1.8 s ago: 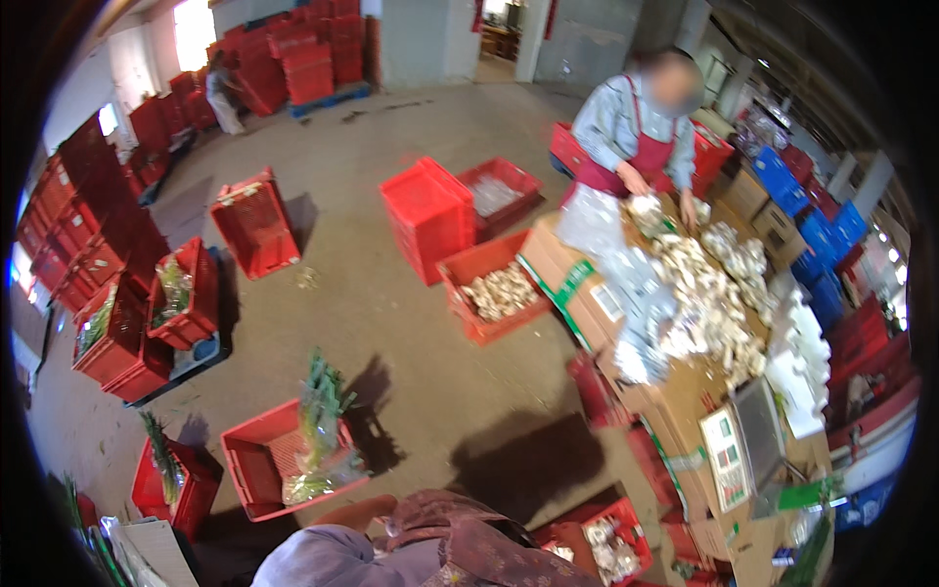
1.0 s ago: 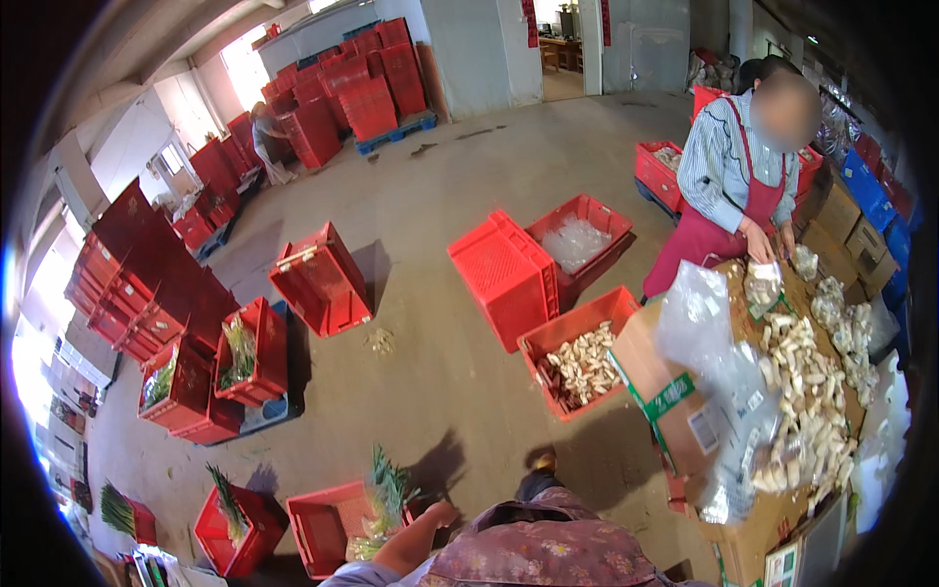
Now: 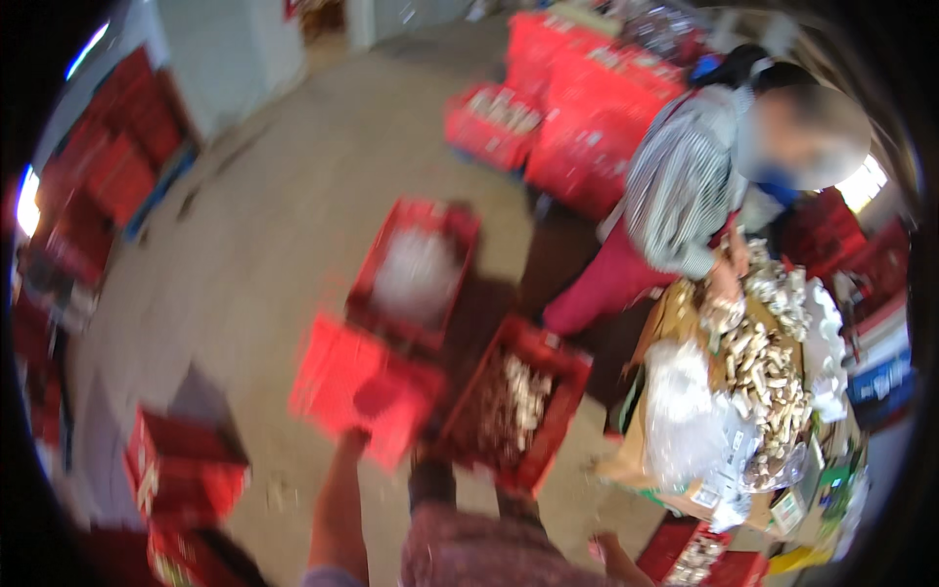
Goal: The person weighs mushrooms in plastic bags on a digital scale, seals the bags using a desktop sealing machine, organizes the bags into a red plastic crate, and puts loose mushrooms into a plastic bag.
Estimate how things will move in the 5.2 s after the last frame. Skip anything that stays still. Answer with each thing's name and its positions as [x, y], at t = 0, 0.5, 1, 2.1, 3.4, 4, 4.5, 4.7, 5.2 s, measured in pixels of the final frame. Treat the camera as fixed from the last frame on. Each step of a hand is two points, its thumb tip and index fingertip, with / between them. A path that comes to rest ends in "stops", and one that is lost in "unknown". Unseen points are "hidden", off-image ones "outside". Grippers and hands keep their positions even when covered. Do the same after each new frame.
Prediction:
red perforated plastic crate: [367, 387] [375, 393] [373, 413] [524, 577] outside outside outside outside outside
left hand: [360, 423]/[365, 429] [377, 341]/[383, 345] [331, 406]/[332, 401] outside outside outside outside outside [645, 569]/[639, 565]
right hand: [590, 536]/[591, 537] [526, 574]/[531, 570] outside outside outside outside outside outside outside

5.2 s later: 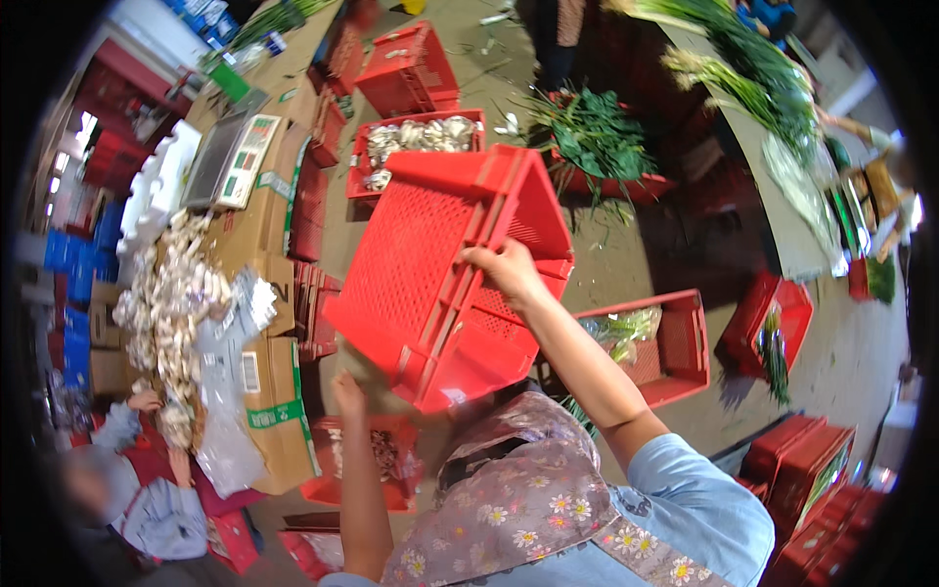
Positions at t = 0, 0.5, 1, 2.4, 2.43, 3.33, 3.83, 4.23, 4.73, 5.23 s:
red perforated plastic crate: [452, 276] [506, 202] [486, 213] [486, 208] [483, 202] [409, 102] [393, 95] [382, 110] [389, 120] [401, 118]
left hand: [353, 370]/[356, 371] [425, 290]/[441, 270] [375, 304]/[394, 291] [437, 309]/[454, 311] [437, 301]/[453, 304] [380, 151]/[388, 149] [331, 163]/[345, 168] [351, 192]/[353, 202] [349, 192]/[345, 192] [343, 189]/[349, 195]
right hand: [467, 253]/[467, 250] [674, 283]/[655, 252] [604, 313]/[584, 300] [553, 228]/[560, 211] [557, 221]/[564, 205] [413, 102]/[434, 100] [342, 119]/[359, 109] [452, 109]/[459, 93] [496, 131]/[505, 136] [486, 131]/[497, 135]

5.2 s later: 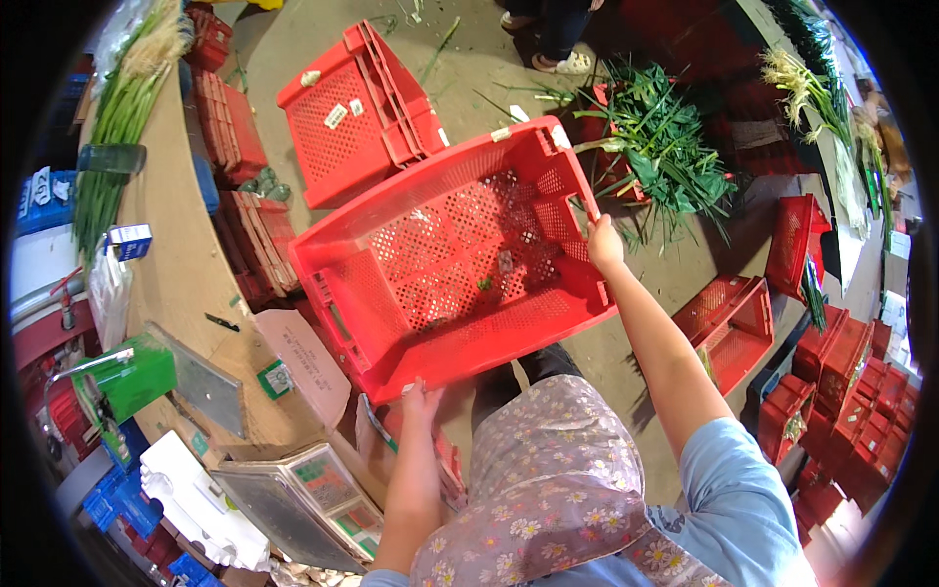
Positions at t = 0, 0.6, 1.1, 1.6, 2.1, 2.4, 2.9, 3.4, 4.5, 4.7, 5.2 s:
red perforated plastic crate: [452, 257] [402, 326] stops
clear plastic bag of mushrooms: outside outside outside outside outside outside [283, 545] stops
long king oyster mushroom: hidden hidden hidden hidden hidden hidden hidden hidden [377, 560] [362, 576] outside
left hand: [416, 374]/[423, 369] [497, 455]/[507, 443] [449, 550]/[445, 543] outside outside outside outside outside [372, 556]/[385, 561] [365, 576]/[368, 575] outside
right hand: [586, 226]/[599, 224] [530, 380]/[524, 354] [475, 399]/[481, 381] [429, 477]/[434, 468] [379, 505]/[375, 498] [372, 510]/[370, 494] [372, 495]/[372, 477] [363, 499]/[360, 483] [370, 511]/[368, 493] [369, 502]/[366, 484] [329, 534]/[328, 528]

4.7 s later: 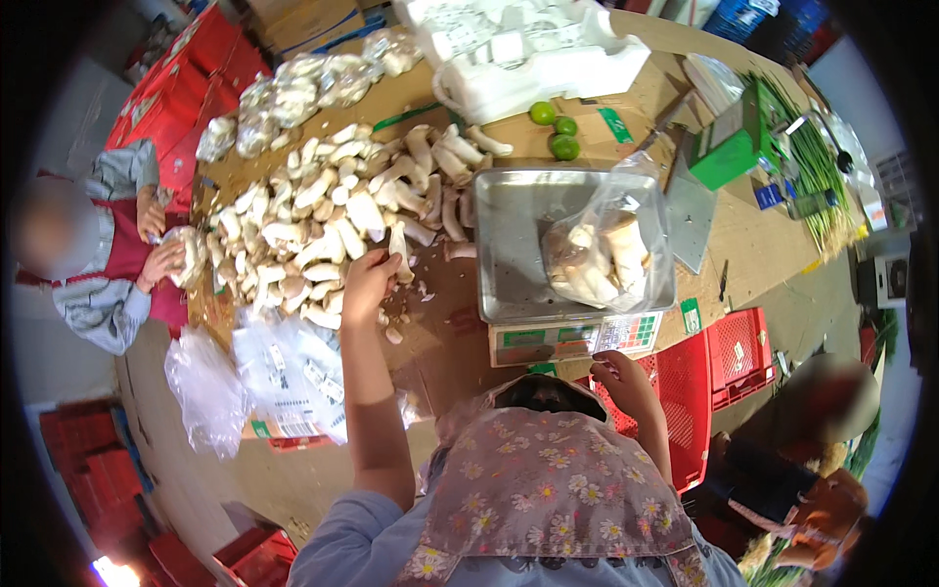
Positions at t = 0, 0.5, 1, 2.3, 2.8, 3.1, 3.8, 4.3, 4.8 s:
long king oyster mushroom: [399, 252] [642, 257] [644, 364] [508, 386] [526, 398] [508, 390] [512, 372] [455, 347] [407, 324]
small black knife: [722, 279] [722, 279] [722, 279] [722, 279] [722, 279] [722, 279] [728, 292] [678, 323] [574, 375]
left hand: [398, 257]/[399, 263] [643, 266]/[648, 249] [629, 372]/[642, 343] [501, 389]/[509, 369] [518, 397]/[530, 381] [502, 395]/[516, 383] [513, 384]/[524, 360] [522, 356]/[529, 341] [441, 383]/[426, 378]
right hand: [596, 367]/[596, 359] [636, 354]/[632, 347] [679, 340]/[686, 327] [518, 381]/[508, 373] [517, 387]/[507, 377] [504, 420]/[488, 407] [723, 297]/[720, 296] [694, 260]/[689, 259] [583, 385]/[586, 380]

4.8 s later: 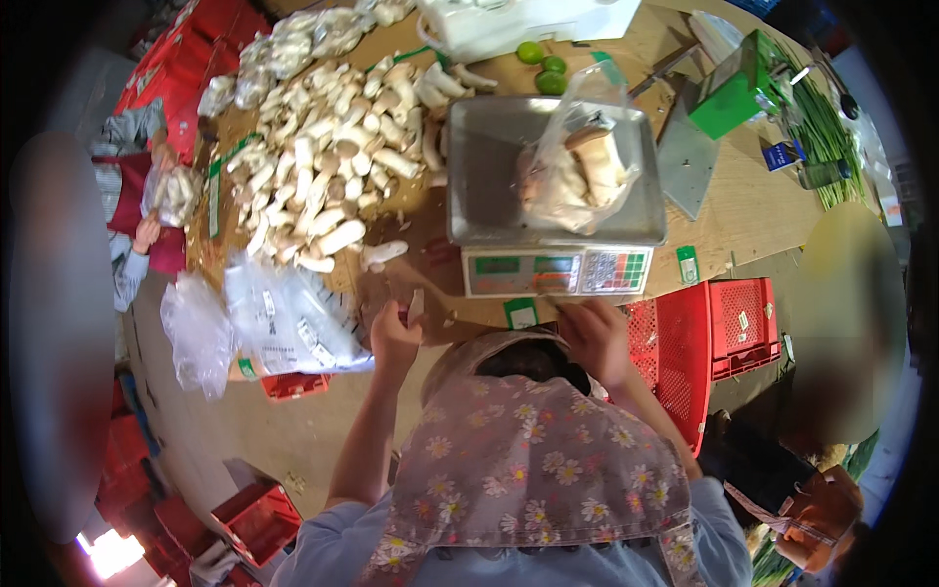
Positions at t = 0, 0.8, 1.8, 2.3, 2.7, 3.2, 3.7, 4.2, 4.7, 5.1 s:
small black knife: [555, 305] [420, 303] hidden hidden hidden [415, 280] [439, 293] stops
stack of printed plastic bags: [291, 316] [291, 316] [274, 320] [260, 347] [272, 315] [253, 319] stops
small white mushroom piece: [415, 305] [420, 309] hidden hidden hidden [259, 251] [196, 314] [243, 240] [309, 183] [528, 71]
left hand: [422, 317]/[407, 311] [423, 318]/[415, 315] [331, 330]/[322, 330] [275, 327]/[256, 327] [239, 286]/[228, 297] [271, 251]/[264, 246] [206, 296]/[202, 305] [248, 218]/[254, 232] [592, 126]/[610, 99] [545, 76]/[540, 56]
right hand: [566, 320]/[569, 314] [451, 323]/[449, 313] [477, 312]/[478, 309] [473, 312]/[474, 308] [471, 311]/[476, 308] [440, 293]/[439, 275] [518, 294]/[512, 280] [554, 288]/[554, 281] [580, 293]/[582, 278] [642, 311]/[643, 299]

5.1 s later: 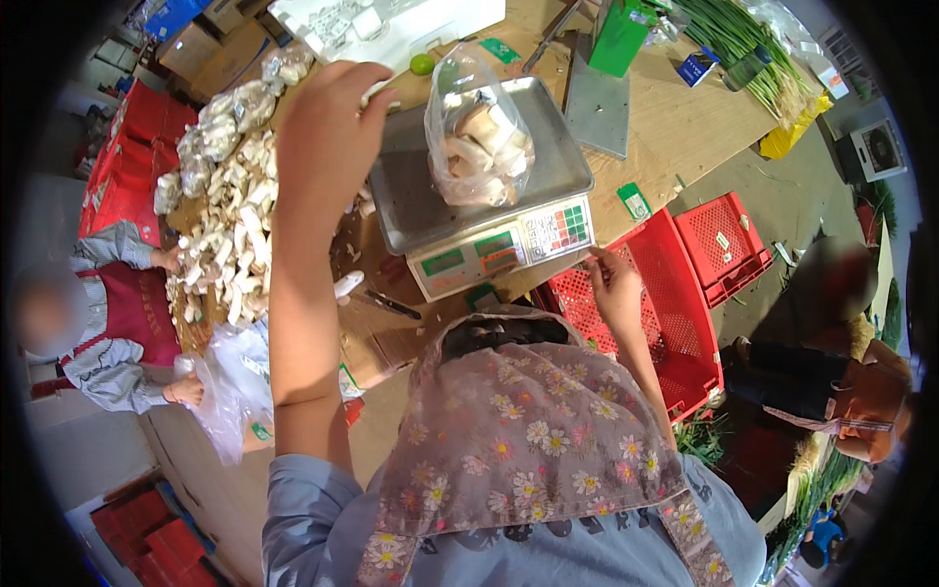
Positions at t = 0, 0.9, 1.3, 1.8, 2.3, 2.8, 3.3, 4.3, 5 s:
clear plastic bag of mushrooms: [480, 142] [480, 142] [478, 136] [437, 172] [437, 184] [431, 184] [452, 179] [448, 178] [485, 197]
left hand: [389, 89]/[382, 74] [400, 171]/[389, 187] [388, 118]/[389, 120] [389, 156]/[390, 163] [423, 212]/[389, 154] [418, 186]/[414, 159] [428, 179]/[431, 166] [470, 202]/[429, 151] [486, 178]/[451, 130]
right hand: [596, 263]/[594, 252] [537, 102]/[551, 116] [558, 81]/[563, 82] [465, 184]/[458, 156] [446, 161]/[440, 156] [438, 170]/[435, 117] [484, 174]/[469, 93] [437, 149]/[451, 140] [420, 170]/[421, 161]

